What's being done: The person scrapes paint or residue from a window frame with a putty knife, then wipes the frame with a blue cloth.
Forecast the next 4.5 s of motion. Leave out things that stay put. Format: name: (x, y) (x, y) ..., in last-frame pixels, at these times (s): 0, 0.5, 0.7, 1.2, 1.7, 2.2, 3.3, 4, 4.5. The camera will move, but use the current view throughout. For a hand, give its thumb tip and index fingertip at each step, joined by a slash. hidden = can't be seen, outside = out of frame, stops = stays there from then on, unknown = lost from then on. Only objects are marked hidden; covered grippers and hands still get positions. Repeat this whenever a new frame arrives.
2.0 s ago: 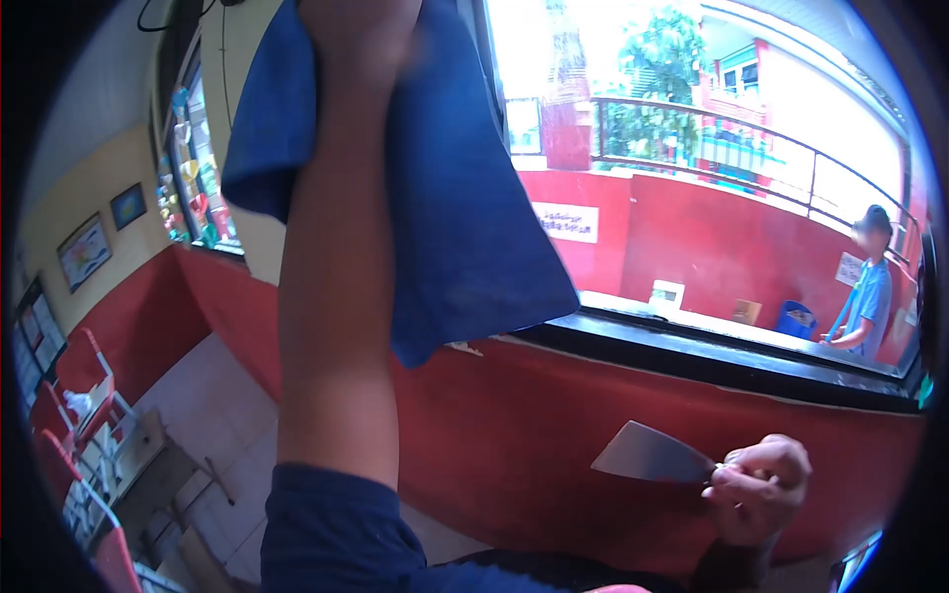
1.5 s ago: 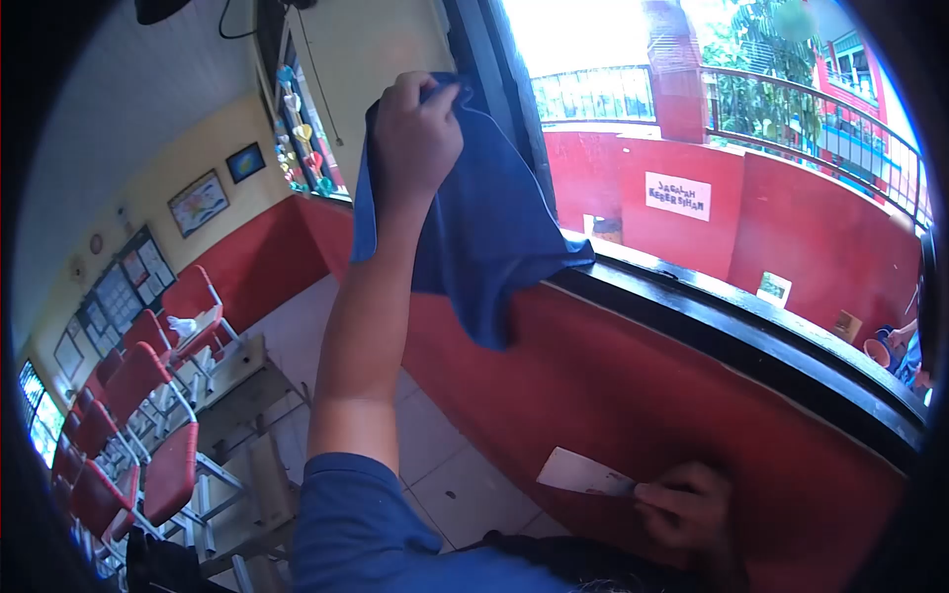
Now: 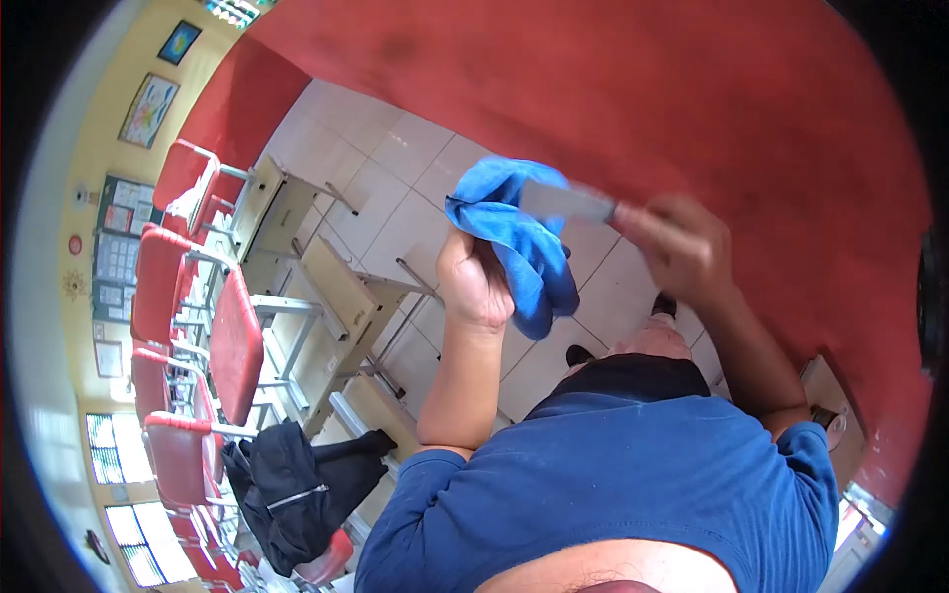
blue cloth: (516, 237) (641, 165) (687, 143) (702, 122) (580, 53) outside hidden hidden hidden
putty knife with wooden handle: (596, 208) (720, 188) (742, 179) (747, 118) (657, 79) hidden hidden hidden hidden
left hand: (454, 203)/(493, 177) (602, 147)/(601, 120) (651, 122)/(647, 99) (675, 90)/(666, 71) (576, 43)/(571, 29) outside unknown
right hand: (652, 220)/(639, 202) (749, 197)/(726, 193) (769, 189)/(750, 186) (767, 149)/(765, 128) (675, 105)/(672, 82) unknown

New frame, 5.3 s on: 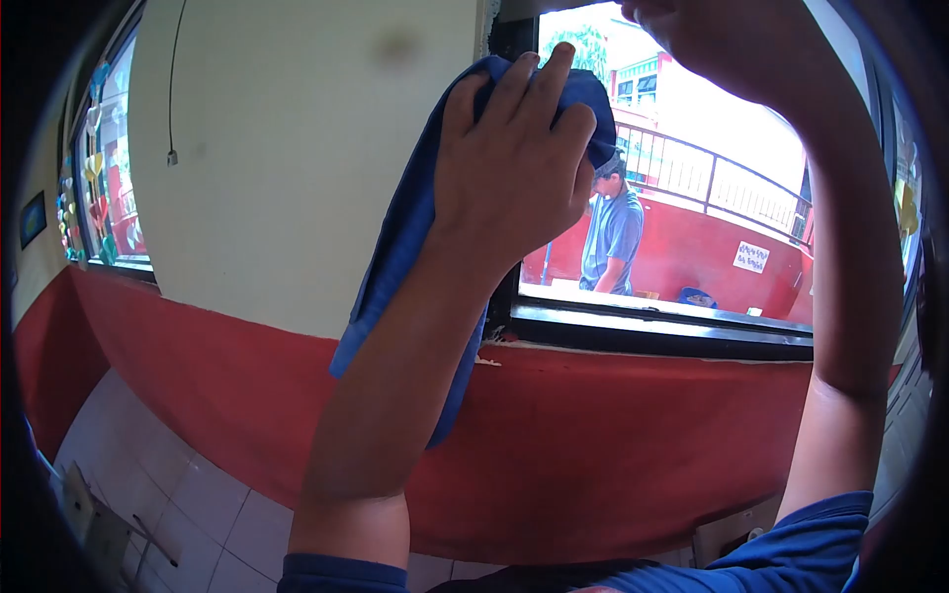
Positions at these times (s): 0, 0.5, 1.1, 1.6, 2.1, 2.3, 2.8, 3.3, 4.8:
putty knife with wooden handle: (556, 4) (553, 3) (558, 5) (540, 0) outside outside outside outside outside

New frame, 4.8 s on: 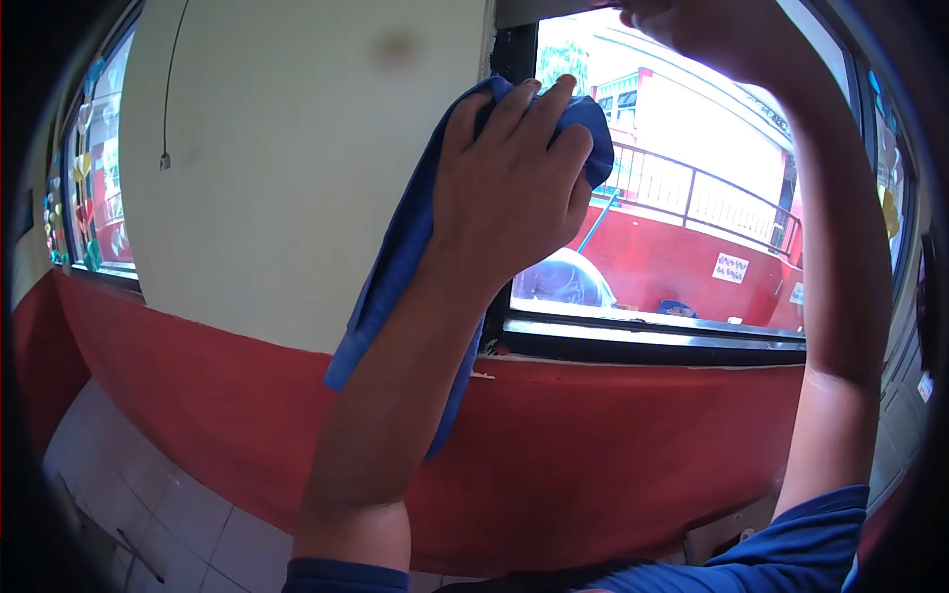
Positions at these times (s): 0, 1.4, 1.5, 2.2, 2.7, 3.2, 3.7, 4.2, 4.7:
blue cloth: (406, 245) (406, 247) (405, 249) (484, 284) (503, 321) (438, 584) outside outside outside
putty knife with wooden handle: (571, 6) (580, 20) (577, 24) (687, 409) (631, 512) (590, 526) outside (475, 591) outside
left hand: (564, 159)/(562, 155) (563, 162)/(561, 155) (565, 163)/(565, 154) (483, 57)/(491, 44) (491, 105)/(495, 87) (354, 570)/(344, 543) outside outside outside
right hand: (647, 0)/outside (645, 31)/(630, 31) (648, 33)/(623, 26) (697, 423)/(705, 414) (653, 507)/(653, 504) (610, 531)/(597, 520) outside outside (564, 575)/(549, 574)

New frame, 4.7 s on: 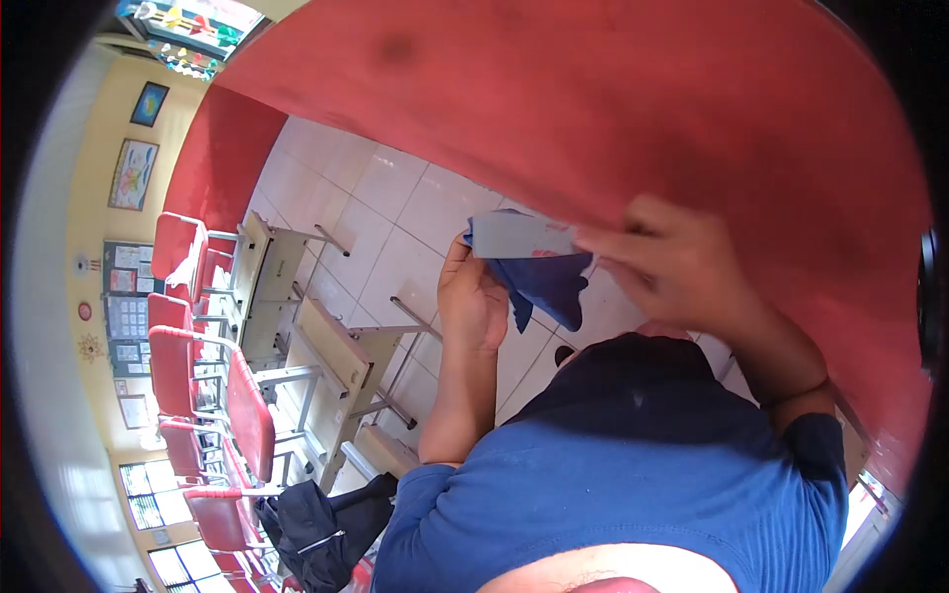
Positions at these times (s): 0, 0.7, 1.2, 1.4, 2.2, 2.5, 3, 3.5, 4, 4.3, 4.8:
blue cloth: (534, 279) (561, 279) (506, 307) (456, 299) (284, 23) hidden hidden hidden hidden hidden hidden
putty knife with wooden handle: (560, 239) (639, 268) (625, 283) (616, 313) hidden hidden hidden hidden hidden hidden hidden
left hand: (471, 248)/(480, 222) (518, 264)/(527, 242) (434, 281)/(442, 259) (402, 281)/(408, 258) (128, 52)/(135, 23) unknown
right hand: (628, 241)/(600, 217) (674, 260)/(644, 258) (650, 296)/(616, 286) (649, 328)/(612, 308) unknown

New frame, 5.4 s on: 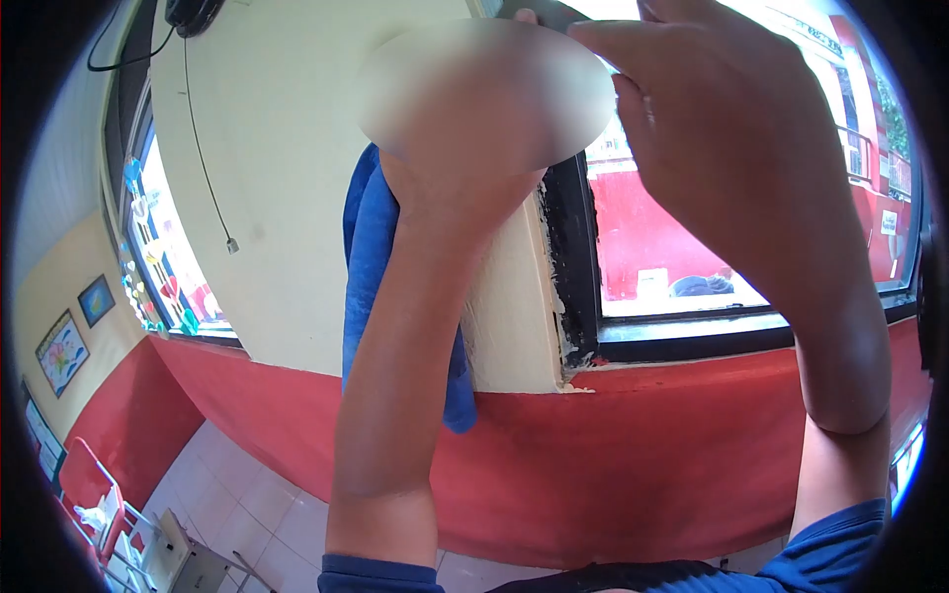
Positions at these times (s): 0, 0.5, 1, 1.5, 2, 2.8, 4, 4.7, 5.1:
blue cloth: (365, 267) (365, 267) (368, 267) (366, 266) (368, 266) (374, 273) (390, 271) stops
putty knife with wooden handle: (569, 19) (583, 19) (571, 16) (576, 17) (578, 10) outside outside outside outside
left hand: (515, 88)/(526, 28) (518, 92)/(528, 9) (516, 88)/outside (521, 89)/(529, 1) (522, 91)/(537, 2) (527, 99)/(541, 3) (523, 90)/outside (524, 92)/(510, 11) (524, 95)/(507, 20)
right hand: (673, 106)/(610, 60) (683, 100)/(617, 51) (677, 90)/(608, 48) (674, 72)/(602, 33) (679, 41)/(617, 11) (686, 18)/(646, 9) (699, 8)/outside outside (689, 1)/outside

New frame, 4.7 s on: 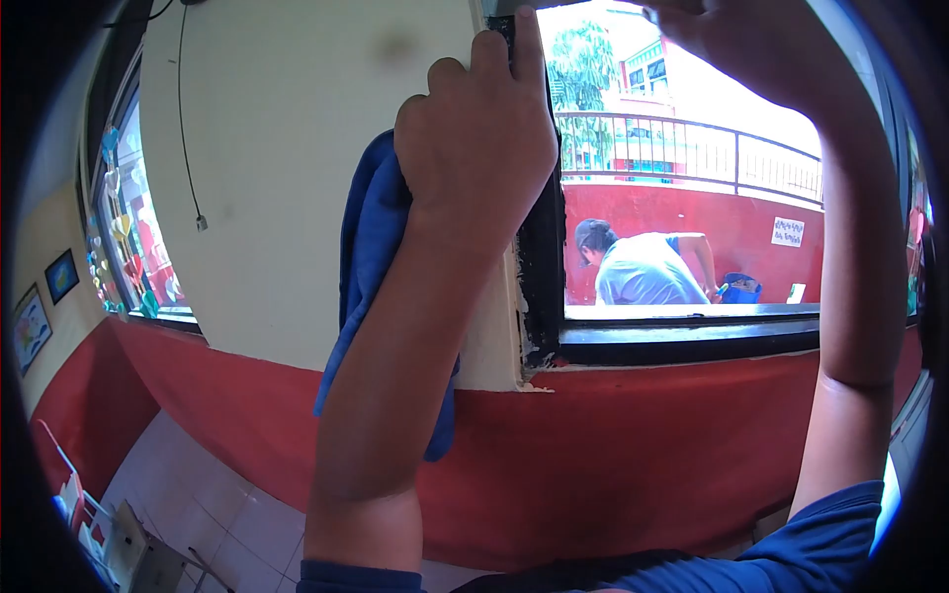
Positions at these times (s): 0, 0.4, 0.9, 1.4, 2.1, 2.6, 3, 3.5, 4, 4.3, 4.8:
putty knife with wooden handle: (566, 1) (576, 0) (580, 10) (581, 6) (586, 5) outside (574, 3) (580, 10) (559, 4) (564, 3) (702, 1)
left hand: (511, 93)/(511, 14) (511, 96)/(506, 22) (513, 91)/(507, 23) (503, 95)/(506, 27) (503, 94)/(506, 29) (504, 94)/(502, 35) (512, 101)/(505, 44) (505, 89)/(500, 49) (505, 89)/(498, 51) (512, 98)/(505, 45) (508, 73)/(507, 42)
right hand: (683, 19)/outside (687, 24)/outside (668, 35)/(639, 24) (669, 35)/(635, 19) (681, 30)/(637, 4) (666, 24)/(642, 24) (665, 35)/(641, 33) (660, 39)/(638, 36) (646, 28)/(629, 31) (642, 23)/(620, 18) (768, 70)/(733, 20)

